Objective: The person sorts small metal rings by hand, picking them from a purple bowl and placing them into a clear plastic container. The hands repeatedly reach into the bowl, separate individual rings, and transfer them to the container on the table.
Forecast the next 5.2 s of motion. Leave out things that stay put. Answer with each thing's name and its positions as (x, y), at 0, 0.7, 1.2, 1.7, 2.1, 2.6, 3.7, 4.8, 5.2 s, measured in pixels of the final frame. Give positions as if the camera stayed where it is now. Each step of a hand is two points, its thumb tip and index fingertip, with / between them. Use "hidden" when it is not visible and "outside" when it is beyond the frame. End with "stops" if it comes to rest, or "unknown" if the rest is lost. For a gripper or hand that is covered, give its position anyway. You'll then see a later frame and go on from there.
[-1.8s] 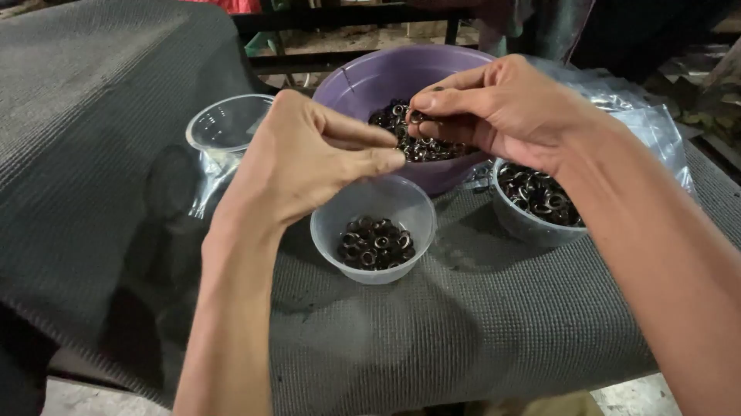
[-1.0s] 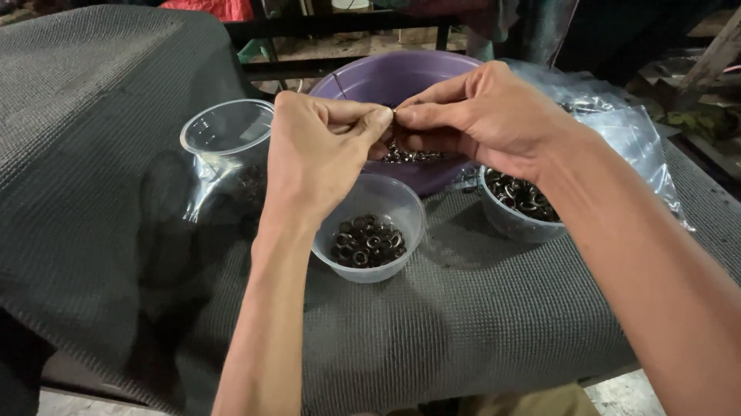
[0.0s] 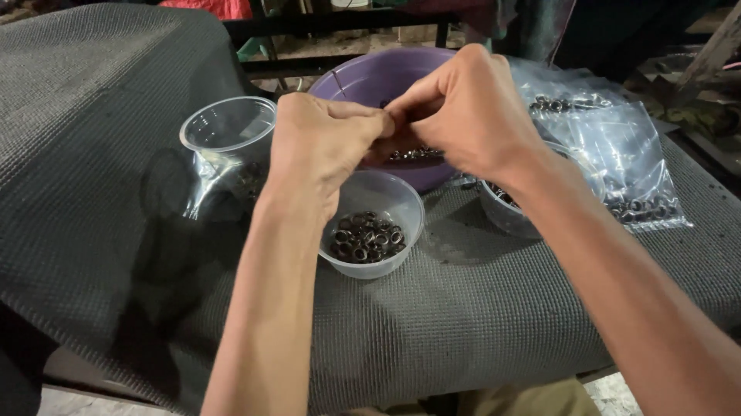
small dark metal ring: hidden (377, 112) (375, 120) (374, 118) (387, 116) (385, 105) (390, 98) (386, 100) (393, 105)
left hand: (391, 126)/(392, 123) (385, 127)/(375, 116) (384, 133)/(381, 126) (395, 146)/(388, 104) (392, 121)/(386, 106) (387, 112)/(388, 91) (396, 112)/(384, 95) (374, 97)/(373, 85) (371, 100)/(369, 88)
right hand: (373, 145)/(374, 119) (382, 123)/(378, 109) (382, 125)/(371, 118) (378, 119)/(379, 107) (395, 124)/(389, 94) (393, 117)/(387, 102) (393, 106)/(394, 98) (390, 114)/(382, 94) (399, 108)/(392, 101)

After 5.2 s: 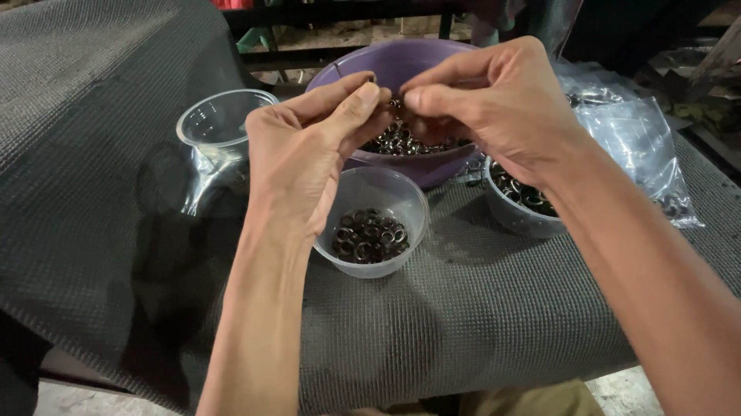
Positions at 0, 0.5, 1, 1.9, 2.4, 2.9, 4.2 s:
left hand: (377, 93)/(376, 80) (365, 90)/(365, 79) (390, 116)/(378, 99) (356, 136)/(376, 140) (399, 87)/(402, 73) (390, 80)/(393, 68) (400, 81)/(398, 78)
right hand: (407, 102)/(400, 94) (375, 161)/(385, 167) (397, 78)/(387, 112) (394, 136)/(384, 130) (404, 95)/(399, 78) (401, 92)/(397, 76) (399, 90)/(400, 74)

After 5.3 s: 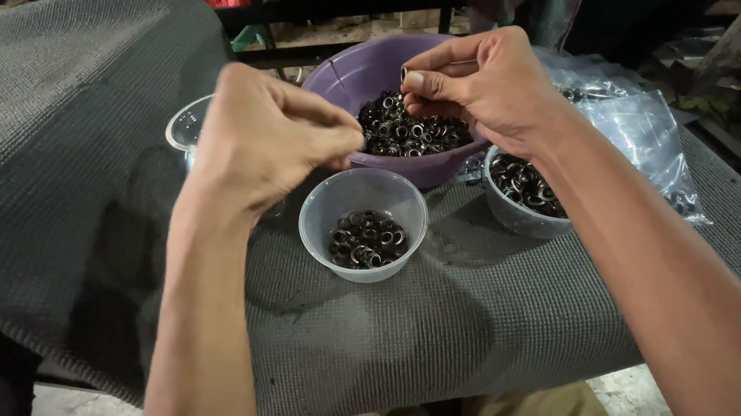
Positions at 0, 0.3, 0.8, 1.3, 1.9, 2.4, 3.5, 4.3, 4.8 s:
small dark metal ring: (404, 75) (406, 71) (392, 85) hidden hidden hidden hidden hidden hidden
small dark metal ring: hidden hidden hidden (439, 75) (423, 78) (414, 74) hidden hidden hidden
left hand: (362, 147)/(362, 141) (380, 92)/(378, 108) (389, 87)/(395, 87) (386, 133)/(391, 126) (410, 81)/(406, 68) (388, 81)/(387, 65) (351, 124)/(370, 129) (322, 104)/(346, 83) (387, 72)/(383, 63)
right hand: (403, 84)/(402, 75) (408, 78)/(404, 72) (401, 88)/(399, 73) (429, 61)/(417, 51) (418, 63)/(409, 56) (418, 79)/(407, 64) (357, 43)/(351, 30) (345, 31)/(357, 12) (379, 79)/(423, 26)

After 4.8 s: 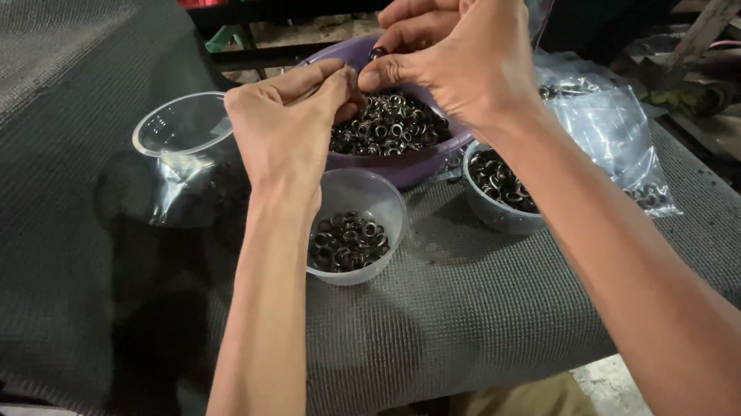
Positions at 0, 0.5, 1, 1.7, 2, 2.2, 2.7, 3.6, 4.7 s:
left hand: (355, 72)/(352, 63) (350, 76)/(346, 63) (355, 78)/(348, 58) (370, 84)/(346, 53) (348, 79)/(347, 57) (353, 132)/(353, 113) (359, 109)/(361, 120) (389, 90)/(376, 73) (379, 72)/(382, 75)
right hand: (347, 79)/(390, 25) (369, 114)/(375, 65) (362, 65)/(361, 72) (378, 88)/(383, 63) (374, 159)/(353, 142) (403, 106)/(392, 95) (384, 158)/(375, 158) (381, 75)/(383, 69) (384, 86)/(380, 67)

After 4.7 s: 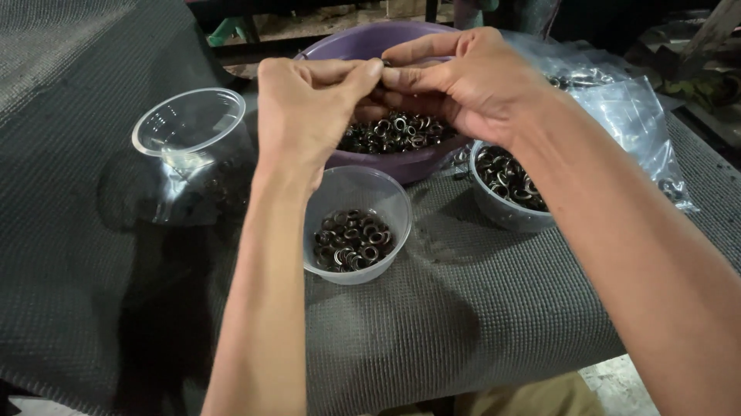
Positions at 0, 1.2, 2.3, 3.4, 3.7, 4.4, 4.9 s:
left hand: (383, 65)/(386, 69) (347, 92)/(361, 83) (410, 85)/(393, 66) (386, 74)/(378, 59) (405, 85)/(391, 64) (386, 77)/(379, 57) (365, 97)/(373, 85)
right hand: (388, 80)/(384, 60) (390, 142)/(380, 139) (390, 63)/(395, 60) (399, 65)/(394, 63) (392, 74)/(394, 71) (396, 65)/(394, 56) (352, 25)/(369, 21)

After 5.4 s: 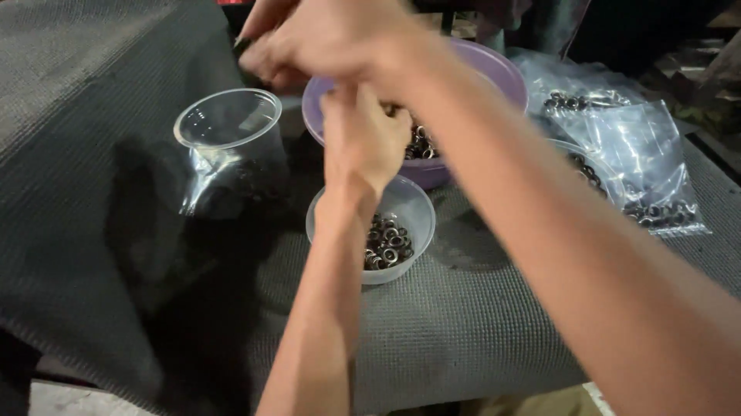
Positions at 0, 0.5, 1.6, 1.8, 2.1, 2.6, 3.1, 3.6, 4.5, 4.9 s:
small dark metal ring: hidden (381, 69) (390, 50) (392, 48) (395, 54) (401, 64) hidden hidden hidden hidden
left hand: (387, 111)/(385, 125) (387, 76)/(382, 64) (409, 60)/(399, 37) (409, 56)/(399, 33) (395, 36)/(404, 33) (432, 65)/(406, 56) (410, 104)/(408, 97) (377, 115)/(368, 119) (372, 136)/(383, 125) (403, 67)/(391, 60)
right hand: (246, 59)/(246, 47) (400, 176)/(383, 168) (420, 82)/(424, 52) (405, 68)/(406, 52) (421, 61)/(419, 55) (430, 71)/(423, 73) (407, 126)/(397, 117) (401, 162)/(395, 140) (398, 150)/(390, 143) (418, 124)/(414, 117)

